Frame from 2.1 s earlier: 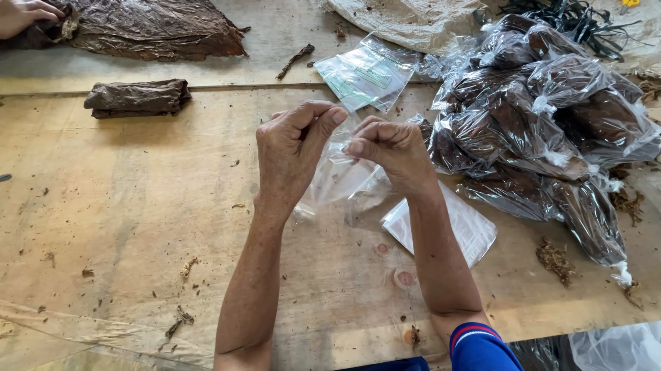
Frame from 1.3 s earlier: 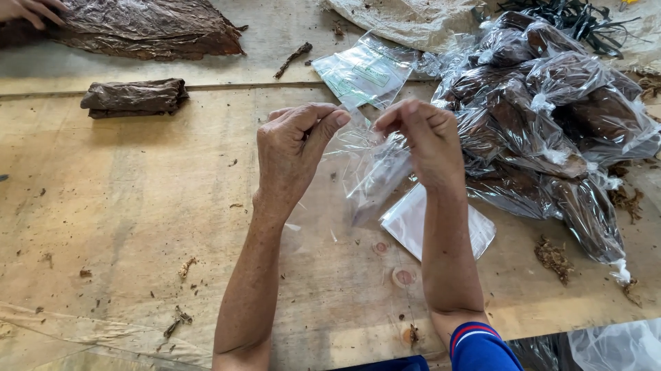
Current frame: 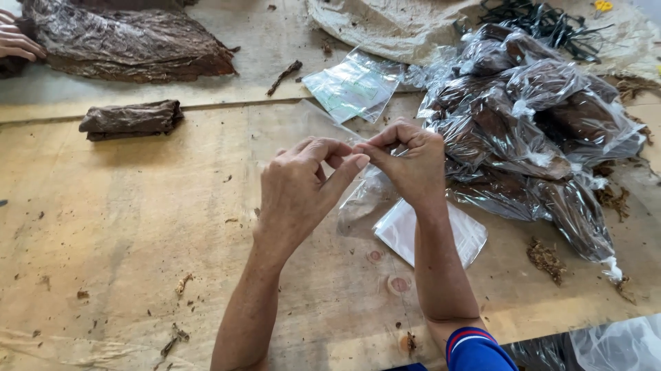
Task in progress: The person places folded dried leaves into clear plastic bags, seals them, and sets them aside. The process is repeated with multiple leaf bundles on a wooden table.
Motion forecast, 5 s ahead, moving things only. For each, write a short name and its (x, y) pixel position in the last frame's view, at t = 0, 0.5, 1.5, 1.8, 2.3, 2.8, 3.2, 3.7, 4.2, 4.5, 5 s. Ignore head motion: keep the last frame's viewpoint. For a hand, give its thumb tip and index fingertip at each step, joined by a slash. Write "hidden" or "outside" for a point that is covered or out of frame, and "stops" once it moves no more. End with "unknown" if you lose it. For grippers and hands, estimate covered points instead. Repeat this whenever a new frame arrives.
clear plastic bag: (333, 165) (335, 158) (331, 131) (329, 134) (331, 136) (347, 133) (336, 121) (349, 141) (324, 109) (346, 122) (362, 102)
left hand: (363, 159)/(348, 155) (347, 144)/(347, 149) (294, 126)/(291, 134) (303, 120)/(300, 125) (311, 121)/(314, 128) (331, 128)/(325, 126) (302, 112)/(289, 102) (331, 125)/(324, 120) (327, 133)/(335, 118) (369, 160)/(389, 144) (381, 163)/(403, 140)
right hand: (354, 149)/(367, 145) (350, 169)/(354, 148) (390, 108)/(394, 109) (369, 113)/(369, 122) (347, 113)/(349, 132) (366, 108)/(360, 138) (329, 144)/(355, 153) (357, 125)/(374, 139) (332, 146)/(321, 144) (357, 124)/(365, 89) (381, 127)/(383, 144)

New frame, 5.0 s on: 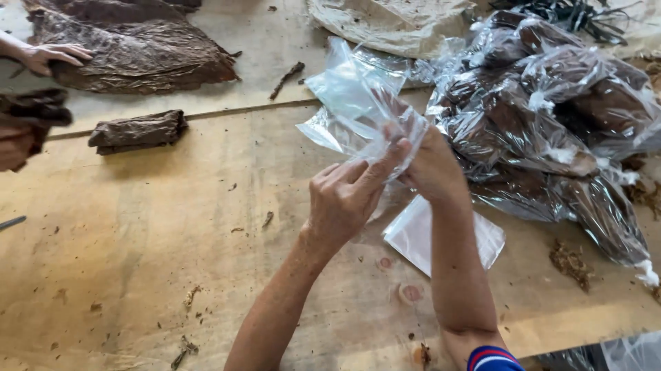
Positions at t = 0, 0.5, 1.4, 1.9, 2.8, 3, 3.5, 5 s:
clear plastic bag: (362, 108) (384, 123) (350, 160) (396, 152) (386, 177) (378, 178) (376, 154) (358, 107)
folded dried leaf bundle: (137, 132) (137, 132) (137, 132) (137, 132) (137, 132) (137, 132) (137, 132) (238, 210)
left hand: (384, 172)/(406, 148) (442, 217)/(453, 211) (397, 172)/(400, 167) (393, 167)/(395, 175) (385, 162)/(384, 161) (378, 159)/(375, 162) (250, 126)/(242, 113) (243, 225)/(260, 202)
right hand: (384, 132)/(386, 149) (407, 120)/(388, 76) (382, 177)/(378, 169) (394, 163)/(394, 158) (387, 180)/(386, 166) (385, 169)/(385, 168) (399, 153)/(394, 135) (365, 134)/(368, 97)

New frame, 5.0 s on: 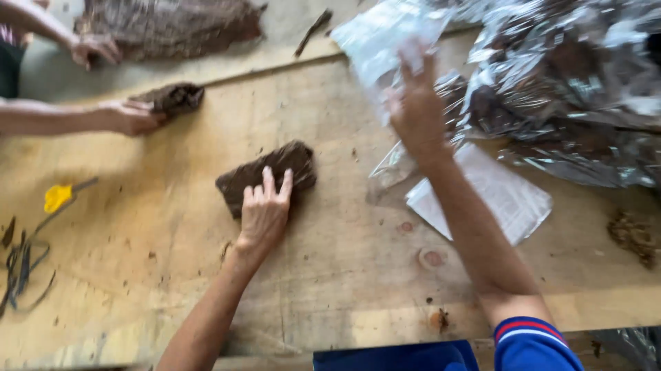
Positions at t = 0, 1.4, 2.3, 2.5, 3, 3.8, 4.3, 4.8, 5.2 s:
clear plastic bag: (387, 62) (367, 142) (342, 130) (337, 127) (306, 108) (307, 108) (312, 110) (324, 105) (324, 133)
folded dried leaf bundle: (266, 178) (294, 199) (328, 218) (317, 214) (304, 192) (308, 184) (316, 170) (326, 149) (323, 164)
left hand: (273, 192)/(289, 170) (309, 213)/(298, 183) (332, 207)/(330, 179) (324, 204)/(313, 159) (306, 185)/(290, 156) (299, 170)/(283, 165) (278, 173)/(278, 173) (328, 183)/(327, 179) (323, 182)/(328, 185)
right hand: (397, 93)/(399, 49) (369, 139)/(361, 111) (339, 179)/(333, 170) (338, 180)/(331, 173) (332, 169)/(328, 153) (307, 182)/(323, 170) (319, 167)/(325, 164) (331, 150)/(340, 135) (337, 156)/(339, 150)

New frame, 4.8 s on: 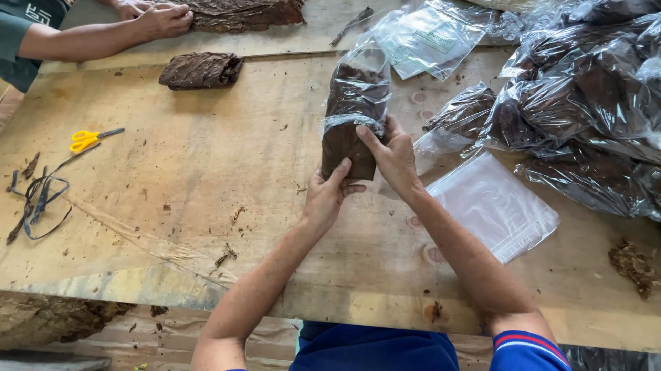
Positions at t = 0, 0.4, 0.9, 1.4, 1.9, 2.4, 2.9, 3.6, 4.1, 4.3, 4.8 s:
clear plastic bag: (359, 82) (351, 113) (351, 118) (338, 106) (340, 147) (348, 153) (358, 152) (348, 149) (347, 123) (363, 113) (363, 108)
folded dried leaf bundle: (354, 124) (347, 142) (345, 126) (339, 95) (344, 141) (354, 151) (363, 155) (367, 145) (357, 158) (363, 142) (350, 133)
left hand: (349, 159)/(348, 155) (342, 161)/(346, 164) (335, 144)/(339, 144) (334, 140)/(337, 139) (317, 152)/(318, 148) (326, 150)/(333, 148) (318, 142)/(322, 143) (291, 158)/(287, 155) (339, 102)/(330, 97) (352, 68)/(344, 68) (352, 66)/(350, 63)
right hand: (358, 127)/(368, 115) (360, 138)/(363, 133) (344, 170)/(341, 163) (332, 188)/(335, 184) (388, 142)/(388, 133) (397, 151)/(387, 110) (340, 213)/(336, 146) (314, 176)/(305, 160) (365, 60)/(356, 71) (455, 21)/(432, 27) (395, 89)/(405, 37)

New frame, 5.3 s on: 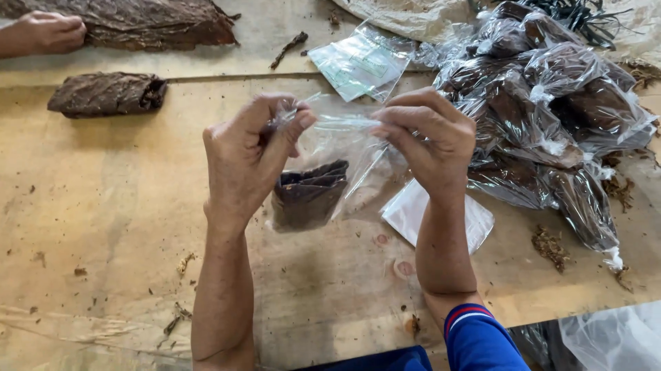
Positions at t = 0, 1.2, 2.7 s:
clear plastic bag: (315, 165) (317, 166) (335, 116)
folded dried leaf bundle: (308, 196) (298, 196) (315, 149)
left hand: (307, 116)/(302, 115) (315, 136)/(289, 135) (337, 119)/(317, 110)
right hand: (372, 126)/(378, 117) (379, 177)/(320, 95) (336, 110)/(337, 92)

